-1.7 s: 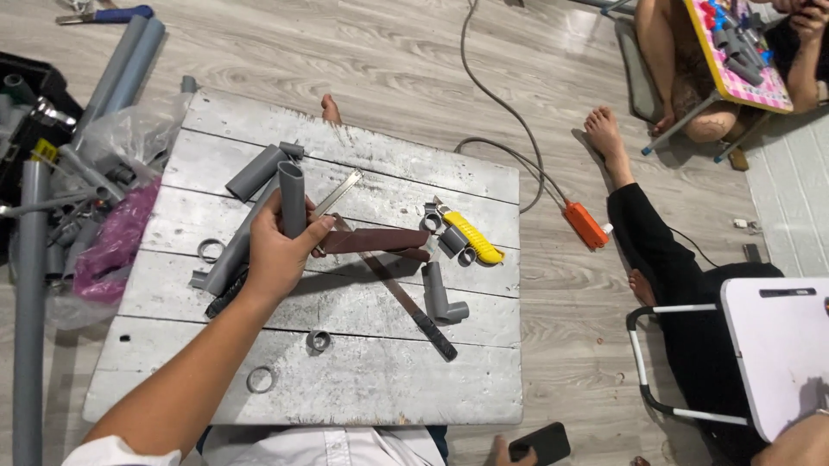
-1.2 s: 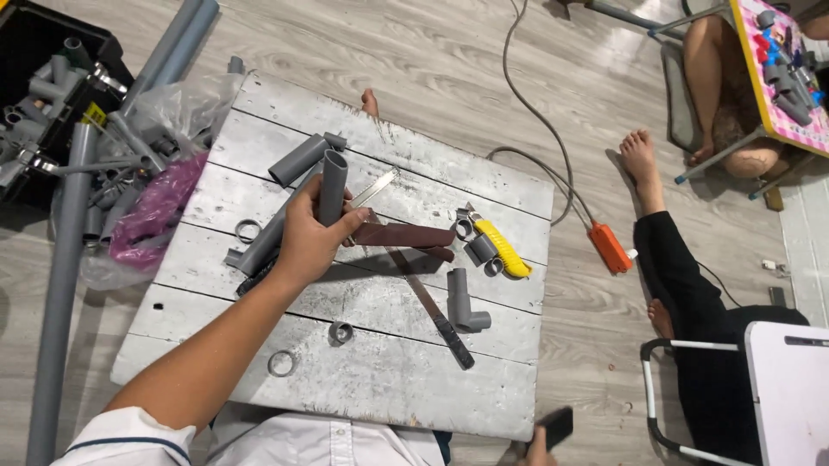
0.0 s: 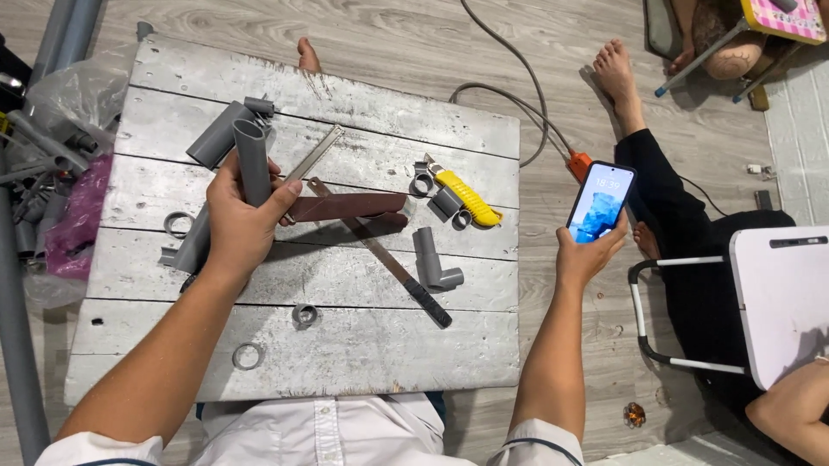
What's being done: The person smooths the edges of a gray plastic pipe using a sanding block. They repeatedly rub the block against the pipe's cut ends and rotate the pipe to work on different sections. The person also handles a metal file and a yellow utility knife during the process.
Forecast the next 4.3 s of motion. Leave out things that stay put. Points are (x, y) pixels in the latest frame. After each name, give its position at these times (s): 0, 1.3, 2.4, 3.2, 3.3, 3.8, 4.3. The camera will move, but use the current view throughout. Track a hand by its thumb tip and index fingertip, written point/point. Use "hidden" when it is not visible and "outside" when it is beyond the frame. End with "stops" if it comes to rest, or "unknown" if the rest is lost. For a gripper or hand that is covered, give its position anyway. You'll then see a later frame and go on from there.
gray plastic pipe with angled cut end: (253, 166) (261, 171) (321, 207) (336, 219) (331, 226) (319, 223) (312, 215)
folded reddish-brown sandpaper: (346, 206) (350, 219) (348, 213) (327, 205) (337, 197) (414, 148) (372, 208)
black smartphone: (601, 203) (545, 382) hidden hidden hidden hidden hidden
left hand: (295, 179)/(272, 172) (305, 191)/(287, 180) (322, 241)/(329, 183) (334, 257)/(344, 233) (333, 257)/(344, 227) (328, 247)/(341, 193) (311, 224)/(326, 191)
right hand: (564, 232)/(623, 210) (584, 340)/(610, 346) (332, 211)/(360, 192) (314, 218)/(339, 158) (334, 205)/(360, 145) (402, 142)/(429, 108) (354, 197)/(363, 198)

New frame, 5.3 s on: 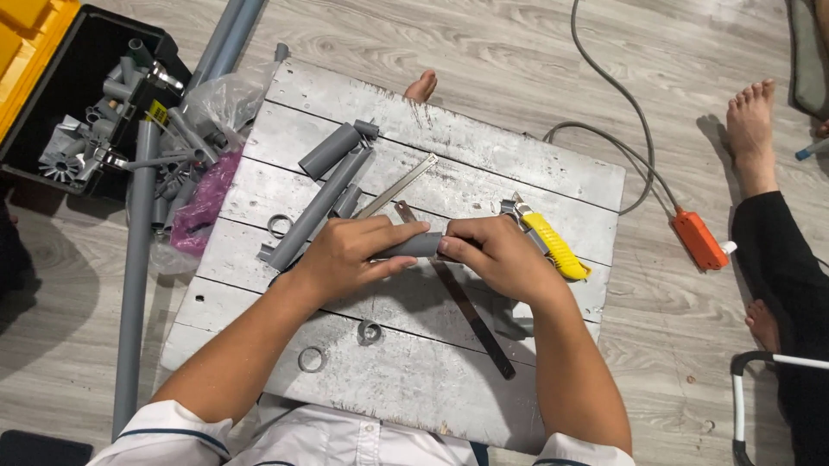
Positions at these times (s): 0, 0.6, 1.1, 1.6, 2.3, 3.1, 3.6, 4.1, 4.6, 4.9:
gray plastic pipe with angled cut end: (400, 246) (396, 249) (389, 262) (401, 272) (390, 288) (352, 222) (390, 268) (395, 274) (400, 282) (395, 281)
folded reddish-brown sandpaper: (460, 246) (494, 233) (482, 257) (459, 265) (516, 242) (608, 256) (509, 272) (459, 271) (460, 280) (457, 281)
left hand: (414, 260)/(425, 226) (394, 246)/(419, 247) (402, 275)/(409, 251) (415, 286)/(423, 252) (393, 292)/(414, 296) (350, 218)/(377, 205) (397, 278)/(415, 250) (403, 287)/(420, 259) (404, 291)/(419, 269) (405, 298)/(420, 272)
right hand: (446, 242)/(452, 260) (437, 226)/(459, 238) (437, 260)/(440, 254) (429, 271)/(447, 281) (427, 272)/(438, 278) (547, 253)/(598, 264) (472, 286)/(502, 258) (444, 267)/(449, 284) (440, 283)/(442, 299) (446, 277)/(442, 266)

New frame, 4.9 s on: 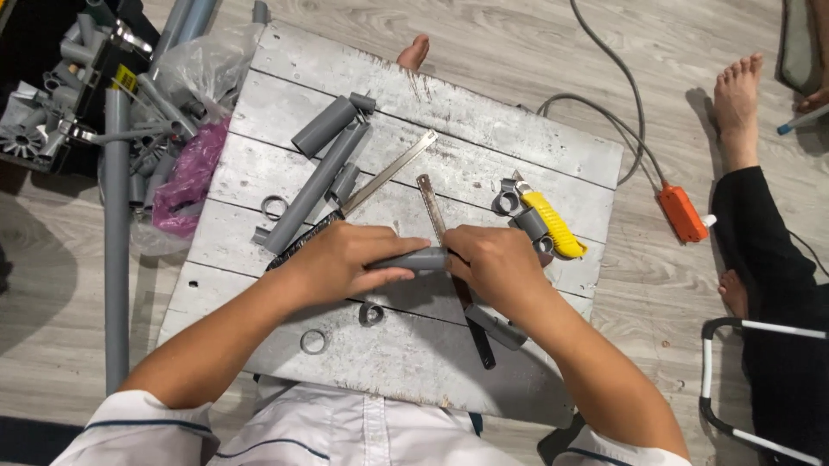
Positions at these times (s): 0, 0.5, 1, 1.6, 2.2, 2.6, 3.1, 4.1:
gray plastic pipe with angled cut end: (399, 259) (386, 235) (393, 246) (390, 247) (380, 212) (398, 239) (410, 260) (394, 242)
folded reddish-brown sandpaper: (460, 258) (553, 228) (467, 244) (499, 252) (506, 236) (481, 238) (482, 253) (512, 230)
left hand: (409, 275)/(424, 249) (383, 234)/(413, 216) (404, 261)/(418, 231) (404, 265)/(418, 235) (389, 228)/(396, 183) (394, 249)/(403, 228) (408, 274)/(426, 246) (401, 260)/(414, 231)
right hand: (449, 253)/(445, 241) (533, 221)/(540, 227) (442, 245)/(449, 259) (435, 227)/(446, 238) (478, 227)/(496, 224) (456, 233)/(465, 238) (458, 254)/(466, 261) (473, 227)/(495, 227)

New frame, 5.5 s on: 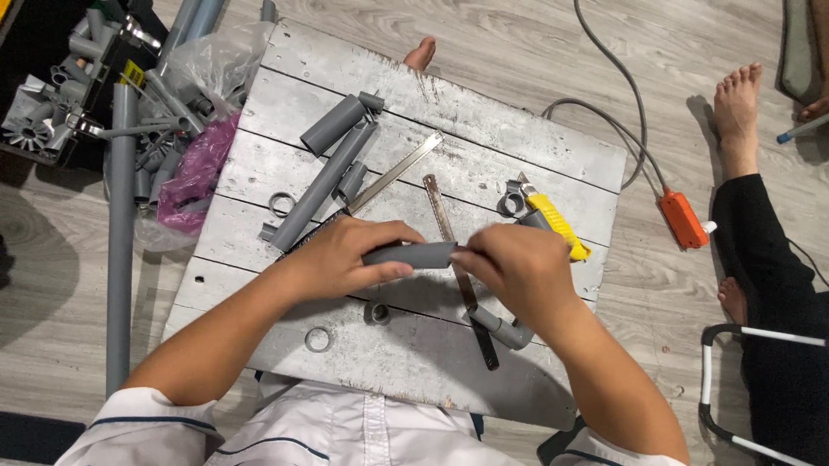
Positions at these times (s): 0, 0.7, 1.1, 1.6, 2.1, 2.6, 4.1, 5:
gray plastic pipe with angled cut end: (405, 256) (399, 240) (384, 193) (384, 190) (397, 211) (424, 222) (427, 223) (414, 227)
folded reddish-brown sandpaper: (477, 255) (563, 198) (451, 227) (444, 237) (412, 224) (423, 239) (453, 231) (424, 248)
left hand: (409, 272)/(419, 248) (393, 243)/(413, 242) (382, 198)/(396, 181) (382, 201)/(389, 165) (376, 219)/(398, 172) (401, 248)/(427, 187) (409, 249)/(429, 199) (386, 218)/(421, 194)
right hand: (456, 248)/(476, 250) (550, 180)/(576, 200) (441, 230)/(447, 221) (455, 259)/(463, 222) (414, 234)/(431, 225) (411, 241)/(470, 150) (419, 230)/(508, 148) (386, 260)/(455, 150)

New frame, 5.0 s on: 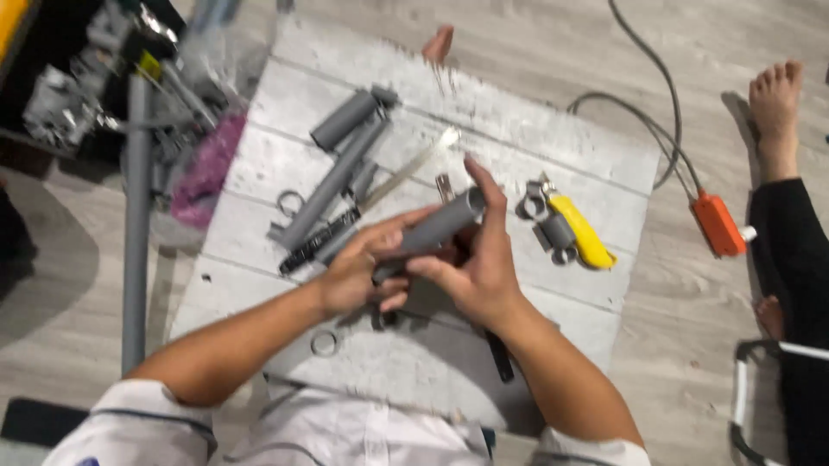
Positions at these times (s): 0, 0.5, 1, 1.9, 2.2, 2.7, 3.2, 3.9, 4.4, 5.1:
gray plastic pipe with angled cut end: (429, 233) (438, 238) (443, 230) (435, 252) (434, 246) (428, 257) (428, 260) (419, 249) (418, 240) (417, 208)
folded reddish-brown sandpaper: (437, 255) (445, 252) (445, 230) (476, 246) (441, 260) (432, 275) (431, 279) (457, 245) (447, 248) (515, 199)
left hand: (400, 223)/(438, 199) (381, 234)/(441, 213) (406, 234)/(438, 209) (419, 251)/(446, 233) (417, 233)/(447, 219) (409, 234)/(426, 236) (411, 248)/(434, 253) (411, 233)/(424, 247) (404, 225)/(420, 236) (410, 237)/(413, 189)
right hand: (398, 266)/(470, 154) (431, 265)/(508, 155) (435, 235)/(505, 149) (450, 254)/(558, 163) (404, 270)/(489, 169) (401, 289)/(479, 180) (402, 293)/(453, 275) (446, 262)/(471, 249) (411, 253)/(451, 243) (520, 209)/(559, 195)

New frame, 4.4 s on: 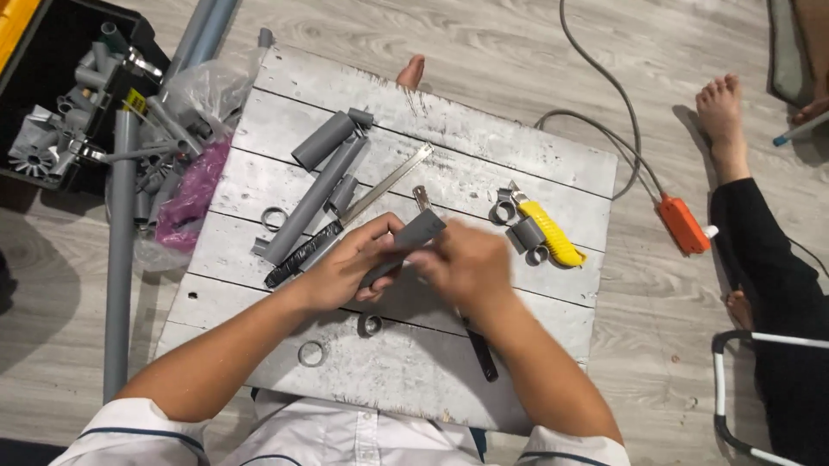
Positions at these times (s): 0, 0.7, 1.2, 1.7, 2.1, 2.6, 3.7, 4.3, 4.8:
gray plastic pipe with angled cut end: (404, 247) (402, 217) (398, 222) (383, 220) (395, 246) (393, 261) (393, 255) (403, 215) (411, 241)
folded reddish-brown sandpaper: (431, 254) (491, 205) (544, 178) (490, 227) (465, 249) (485, 265) (490, 253) (448, 253) (444, 261)
left hand: (391, 233)/(406, 244) (396, 245)/(398, 200) (391, 254)/(384, 210) (385, 236)/(389, 202) (393, 258)/(404, 230) (392, 277)/(401, 257) (394, 262)/(403, 248) (381, 234)/(404, 199) (381, 247)/(411, 229)
right hand: (398, 259)/(435, 250) (496, 214)/(530, 200) (554, 203)/(572, 182) (495, 222)/(499, 230) (453, 238)/(468, 266) (437, 254)/(455, 258) (431, 242)/(455, 246) (429, 255)/(466, 244) (424, 266)/(461, 246)

